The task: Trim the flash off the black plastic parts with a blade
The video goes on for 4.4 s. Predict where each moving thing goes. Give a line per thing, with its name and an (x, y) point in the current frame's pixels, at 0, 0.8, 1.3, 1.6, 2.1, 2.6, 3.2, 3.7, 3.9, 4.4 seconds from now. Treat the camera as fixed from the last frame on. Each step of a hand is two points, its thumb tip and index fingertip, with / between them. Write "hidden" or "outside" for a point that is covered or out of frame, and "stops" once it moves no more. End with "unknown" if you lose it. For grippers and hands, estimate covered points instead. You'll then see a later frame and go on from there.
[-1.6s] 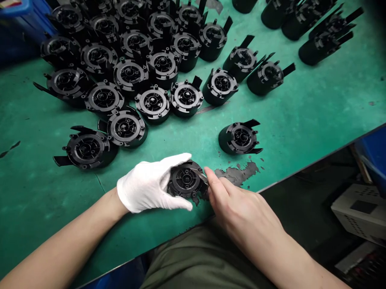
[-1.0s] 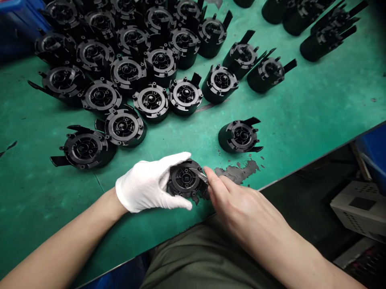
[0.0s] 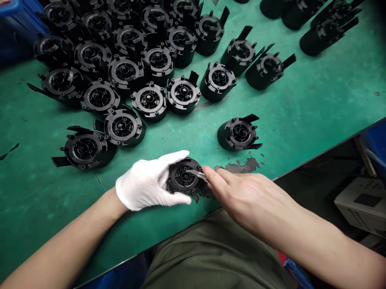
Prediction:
black round plastic part: (185, 177) (179, 185) (177, 170) (177, 170) (178, 167) (179, 166) (177, 165) (176, 162) (177, 159) (177, 159)
metal trimming blade: (200, 174) (206, 193) (198, 171) (197, 166) (202, 163) (200, 164) (197, 161) (198, 154) (202, 164) (196, 164)
left hand: (189, 200)/(186, 152) (187, 216)/(198, 167) (191, 202)/(186, 148) (191, 203)/(187, 150) (190, 201)/(185, 149) (190, 194)/(177, 159) (189, 192)/(173, 163) (188, 185)/(165, 165) (188, 182)/(166, 165) (187, 180)/(166, 166)
right hand: (224, 184)/(208, 170) (216, 204)/(208, 186) (215, 179)/(205, 166) (224, 168)/(209, 166) (211, 170)/(209, 157) (232, 172)/(209, 162) (217, 165)/(206, 158) (208, 162)/(201, 153) (217, 167)/(206, 154) (216, 169)/(202, 158)

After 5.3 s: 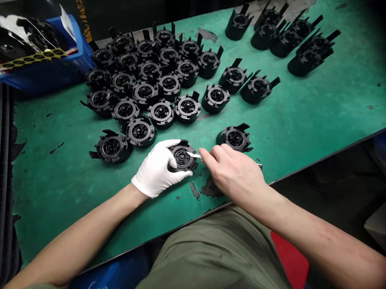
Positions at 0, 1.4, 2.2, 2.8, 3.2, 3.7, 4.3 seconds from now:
metal trimming blade: (196, 156) (198, 165) (203, 174) (190, 166) (191, 165) (196, 162) (201, 160)
left hand: (188, 173)/(172, 167) (186, 173)/(182, 139) (195, 185)/(178, 145) (196, 176)/(180, 155) (195, 173)/(182, 156) (183, 165)/(176, 146) (183, 170)/(179, 139)
right hand: (216, 159)/(206, 157) (218, 169)/(208, 168) (211, 182)/(202, 165) (204, 175)/(195, 164) (212, 175)/(201, 169) (207, 171)/(199, 159) (211, 162)/(202, 155)

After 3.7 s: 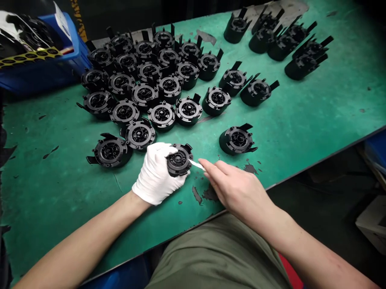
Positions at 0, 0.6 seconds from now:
left hand: (185, 168)/(178, 149) (184, 173)/(181, 141)
right hand: (210, 174)/(202, 162) (213, 165)/(204, 158)

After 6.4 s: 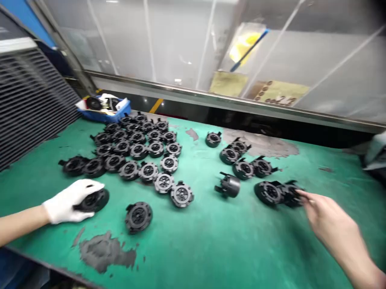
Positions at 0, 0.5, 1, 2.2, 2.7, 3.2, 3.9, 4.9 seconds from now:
black round plastic part: (93, 200) (86, 200) (97, 205) (90, 214) (90, 215) (92, 215) (90, 213) (85, 218)
metal trimming blade: hidden hidden hidden (91, 229) (94, 225) (96, 227) (109, 223) (102, 230)
black round plastic part: (182, 194) (177, 185) (175, 180) stops
left hand: (82, 208)/(90, 195) (85, 215)/(94, 187) (88, 228)/(108, 191) (79, 238)/(97, 200) (87, 228)/(97, 205) (86, 227)/(93, 208) (80, 237)/(103, 197) (73, 244)/(86, 208)
right hand: (290, 197)/(287, 193) (172, 193)/(184, 181) (115, 248)/(127, 225) (84, 242)/(98, 221) (84, 237)/(103, 223) (90, 237)/(107, 223) (102, 240)/(110, 221) (99, 254)/(106, 226)

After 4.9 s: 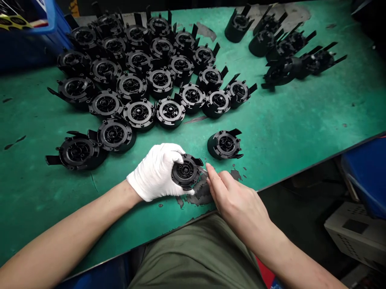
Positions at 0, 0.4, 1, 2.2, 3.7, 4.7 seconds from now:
black round plastic part: (186, 171) (185, 171) (185, 171) (186, 171) (178, 167) (180, 167)
metal trimming blade: (204, 170) (203, 168) (201, 168) (205, 188) (198, 165) (194, 166)
left hand: (194, 193)/(183, 162) (195, 192)/(185, 161) (193, 189)/(185, 162) (192, 183)/(192, 162) (172, 172)/(189, 146) (171, 172)/(187, 151)
right hand: (219, 183)/(209, 164) (224, 183)/(208, 165) (231, 182)/(208, 165) (208, 187)/(200, 181) (213, 170)/(203, 161) (213, 173)/(200, 166)

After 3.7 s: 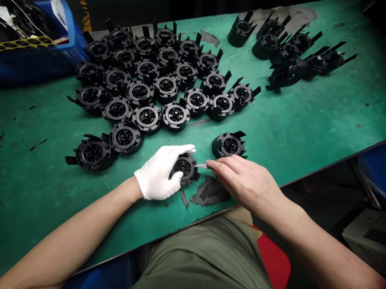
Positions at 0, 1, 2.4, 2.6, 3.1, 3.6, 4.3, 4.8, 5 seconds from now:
black round plastic part: (184, 169) (185, 168) (188, 163) (192, 163) (186, 167) stops
metal trimming blade: (203, 166) (199, 167) hidden (221, 158) (208, 169) (203, 170) stops
left hand: (178, 173)/(194, 148) (177, 173)/(192, 153) (181, 168)/(189, 149) (179, 164)/(186, 155) (196, 197)/(191, 144) (192, 189)/(197, 148) stops
right hand: (218, 172)/(208, 163) (217, 175)/(205, 167) (211, 180)/(200, 169) (224, 168)/(217, 153) (216, 177)/(211, 164) (226, 181)/(209, 167) (225, 176)/(210, 164) (223, 177)/(206, 167) (221, 173)/(207, 166)

